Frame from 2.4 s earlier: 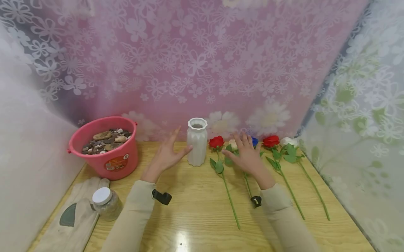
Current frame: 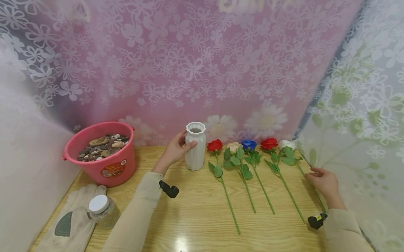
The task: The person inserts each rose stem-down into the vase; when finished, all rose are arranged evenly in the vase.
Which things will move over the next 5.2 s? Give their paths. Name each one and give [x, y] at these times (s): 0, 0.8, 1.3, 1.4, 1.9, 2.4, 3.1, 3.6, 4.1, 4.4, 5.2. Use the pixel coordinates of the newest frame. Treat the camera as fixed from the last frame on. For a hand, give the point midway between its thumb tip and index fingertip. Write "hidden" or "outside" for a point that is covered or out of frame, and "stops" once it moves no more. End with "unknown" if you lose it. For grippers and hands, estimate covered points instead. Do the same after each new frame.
white rose: [297, 162] [298, 163] [299, 158] [300, 157] [295, 148] [288, 139] [271, 128] [268, 120] [265, 111] [261, 107] [244, 98]
right hand: [312, 171] [308, 176] [308, 169] [308, 167] [302, 160] [286, 151] [264, 139] [254, 129] [249, 116] [245, 112] [227, 112]

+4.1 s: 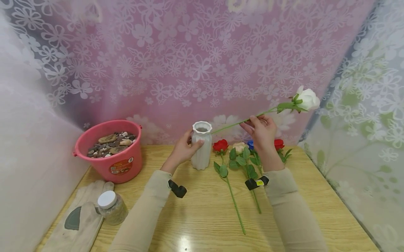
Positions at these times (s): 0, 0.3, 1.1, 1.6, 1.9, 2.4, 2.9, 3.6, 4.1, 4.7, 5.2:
white rose: [273, 111] [269, 107] [252, 98] [235, 101] [231, 103] [224, 105] [219, 111] [214, 114] stops
right hand: [256, 116] [252, 112] [234, 112] [223, 116] [221, 116] [216, 119] [214, 123] [215, 123] [226, 124] [252, 133] [274, 140]

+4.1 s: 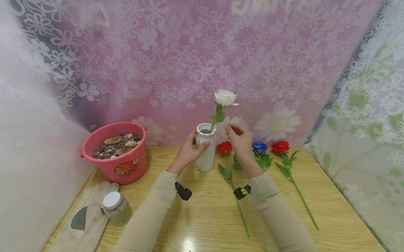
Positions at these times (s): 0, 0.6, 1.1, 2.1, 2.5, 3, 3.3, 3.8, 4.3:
right hand: [230, 126] [257, 135] [279, 142] [298, 163] [299, 169] [298, 172] [298, 174] [297, 178] [296, 177]

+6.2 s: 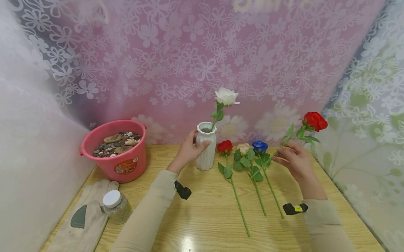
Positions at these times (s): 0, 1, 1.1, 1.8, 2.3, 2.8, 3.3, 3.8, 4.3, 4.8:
red rose: [287, 141] [281, 121] [281, 121] [276, 113] [269, 109] [256, 107] [247, 108] [239, 108] [231, 109] [229, 109]
right hand: [285, 145] [271, 128] [270, 126] [265, 115] [257, 113] [245, 113] [237, 114] [229, 117] [222, 120] [221, 122]

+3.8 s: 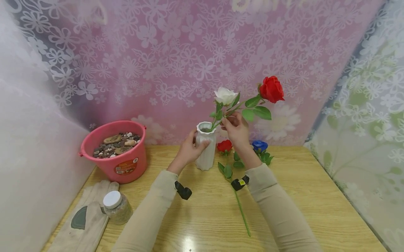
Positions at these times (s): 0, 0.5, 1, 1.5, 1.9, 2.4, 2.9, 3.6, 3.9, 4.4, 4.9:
red rose: [239, 108] [230, 108] [229, 109] [224, 114] [216, 115] [209, 118] stops
right hand: [228, 117] [221, 120] [221, 121] [219, 122] [218, 118] [215, 127] [218, 124] [248, 131] [261, 138] [275, 148] [278, 158]

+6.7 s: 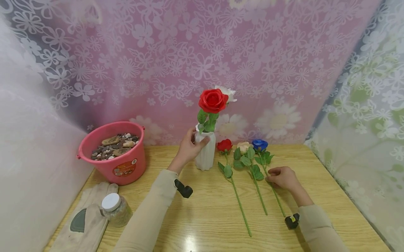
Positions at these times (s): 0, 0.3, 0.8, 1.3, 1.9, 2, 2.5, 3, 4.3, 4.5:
blue rose: [266, 170] [268, 170] [272, 169] [271, 157] [268, 147] [268, 146] [270, 135] [271, 127] [261, 111] [254, 112]
right hand: [271, 175] [272, 175] [276, 171] [273, 159] [270, 150] [269, 148] [267, 137] [266, 129] [252, 113] [246, 114]

